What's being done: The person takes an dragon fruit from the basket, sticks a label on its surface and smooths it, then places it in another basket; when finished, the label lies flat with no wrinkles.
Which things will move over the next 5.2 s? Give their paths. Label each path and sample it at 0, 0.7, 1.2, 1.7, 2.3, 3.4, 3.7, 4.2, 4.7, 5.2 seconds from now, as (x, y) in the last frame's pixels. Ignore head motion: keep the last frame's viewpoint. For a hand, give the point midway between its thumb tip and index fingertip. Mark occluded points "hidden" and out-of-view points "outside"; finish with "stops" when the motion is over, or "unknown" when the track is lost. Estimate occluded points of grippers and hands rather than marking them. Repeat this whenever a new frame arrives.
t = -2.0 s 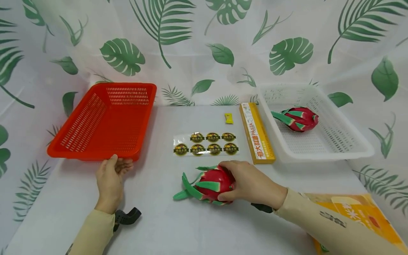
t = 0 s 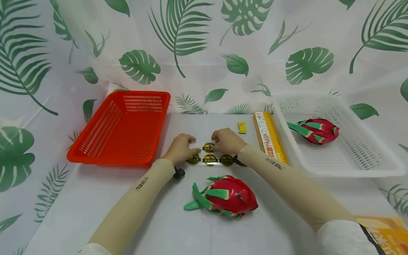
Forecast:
oval gold and black label sticker: (209, 147) (210, 150) (208, 149) (208, 149) (214, 145) (228, 159) (236, 166) (243, 177) (241, 183) (240, 182)
left hand: (205, 145) (210, 149) (209, 146) (208, 146) (208, 144) (228, 157) (237, 165) (242, 175) (238, 182) (239, 186)
right hand: (219, 144) (216, 148) (217, 147) (218, 145) (225, 142) (239, 153) (246, 159) (256, 179) (255, 185) (254, 185)

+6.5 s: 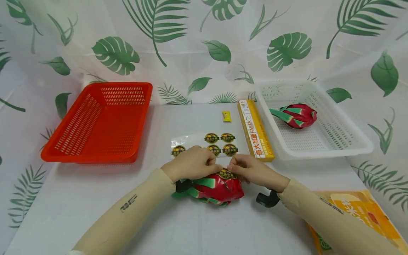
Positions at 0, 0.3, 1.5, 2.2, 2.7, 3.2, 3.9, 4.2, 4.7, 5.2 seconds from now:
red dragon fruit with green scales: (215, 187) (215, 187) (215, 187) (213, 186) (214, 187) (213, 187) (216, 190) (220, 189) (225, 187) (240, 173)
oval gold and black label sticker: (226, 173) (227, 175) (226, 175) (226, 175) (227, 176) (227, 177) (231, 182) (234, 180) (238, 178) (251, 162)
left hand: (221, 170) (220, 174) (222, 176) (225, 174) (224, 181) (226, 183) (229, 187) (232, 187) (238, 186) (251, 169)
right hand: (237, 170) (241, 172) (241, 176) (258, 168) (284, 161) (313, 159) (342, 151) stops

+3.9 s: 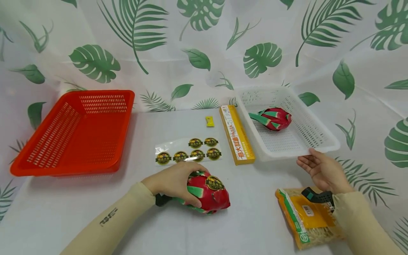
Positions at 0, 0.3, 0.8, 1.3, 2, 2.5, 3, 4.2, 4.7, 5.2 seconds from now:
red dragon fruit with green scales: (200, 192) (203, 192) (208, 189) (222, 174) (261, 136) (277, 124) (289, 133) hidden (295, 143) (289, 141)
oval gold and black label sticker: (214, 183) (217, 182) (221, 179) (233, 163) (268, 124) (290, 113) hidden hidden hidden hidden
left hand: (213, 189) (216, 189) (221, 187) (233, 170) (268, 132) (289, 121) (300, 134) unknown

